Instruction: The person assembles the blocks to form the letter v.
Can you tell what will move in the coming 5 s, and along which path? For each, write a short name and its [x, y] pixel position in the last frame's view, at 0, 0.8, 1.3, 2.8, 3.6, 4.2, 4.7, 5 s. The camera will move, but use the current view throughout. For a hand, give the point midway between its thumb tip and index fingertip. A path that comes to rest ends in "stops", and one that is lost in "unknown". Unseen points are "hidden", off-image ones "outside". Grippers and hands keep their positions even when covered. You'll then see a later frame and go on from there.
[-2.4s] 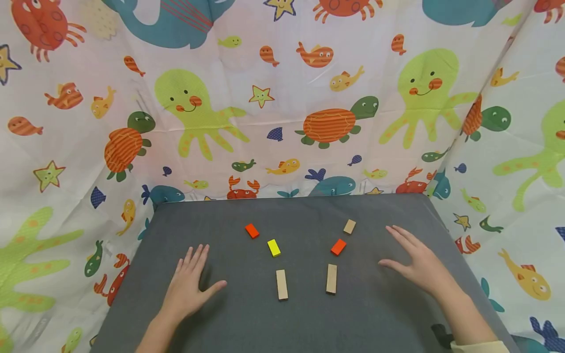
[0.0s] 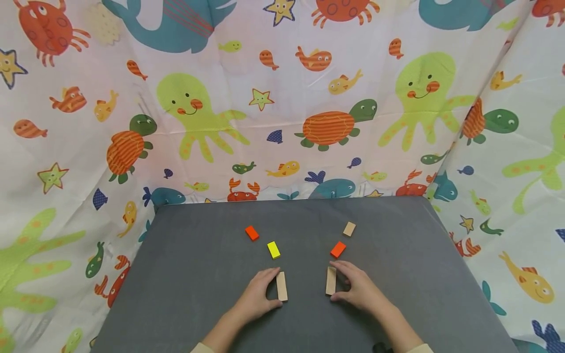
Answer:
long wooden block: [282, 286] [292, 282] stops
long wooden block: [331, 280] [330, 279] [315, 277] [310, 282] stops
left hand: [284, 284] [296, 281] stops
right hand: [332, 278] [329, 279] [316, 276] [316, 263] [328, 250] [338, 244] [350, 246] [352, 248]

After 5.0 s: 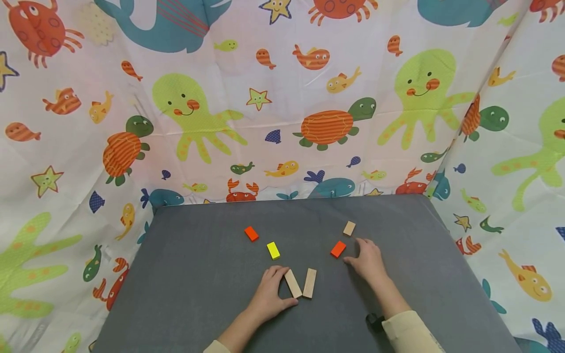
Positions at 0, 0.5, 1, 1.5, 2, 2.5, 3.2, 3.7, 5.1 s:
small red block: [338, 249] [338, 249] [337, 249] [327, 251] [320, 255] [316, 259] stops
right hand: [352, 248] [345, 248] [336, 249] [327, 251] [320, 254] [315, 259] [316, 257] [314, 254] [344, 228]

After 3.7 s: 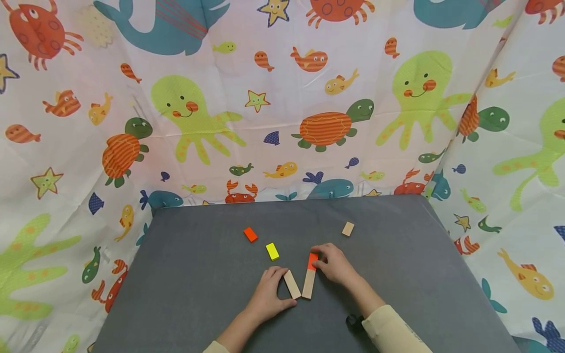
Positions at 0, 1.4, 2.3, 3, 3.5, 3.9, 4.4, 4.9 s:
small wooden block: [348, 228] [347, 231] [348, 229] [341, 232] [327, 236] [320, 243] [317, 246] [316, 247]
right hand: [313, 255] [342, 229] [349, 228] [344, 230] [329, 235] [321, 242] stops

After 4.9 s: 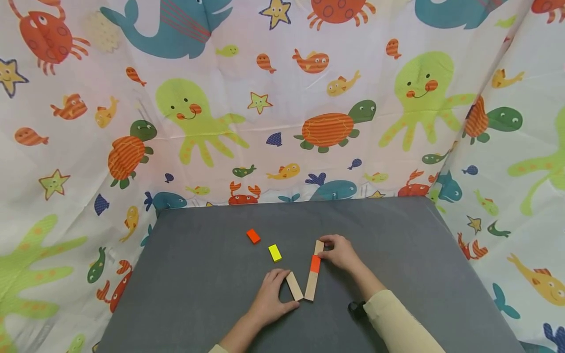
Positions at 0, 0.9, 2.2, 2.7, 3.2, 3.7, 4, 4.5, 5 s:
small yellow block: [275, 253] [275, 253] [275, 253] [275, 253] [277, 256] [284, 261] [285, 264] stops

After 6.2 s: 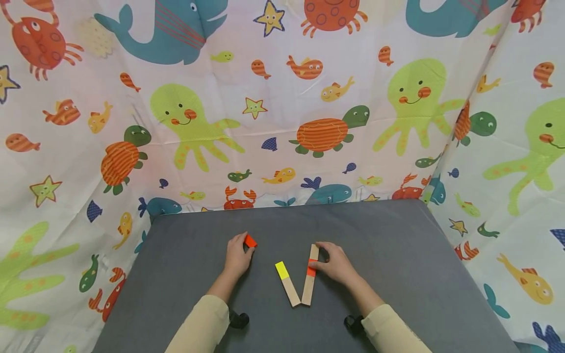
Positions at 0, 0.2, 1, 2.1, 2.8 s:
small red block: [251, 241] [253, 242] [272, 250] [274, 253] [275, 255]
left hand: [253, 239] [257, 239] [276, 247] stops

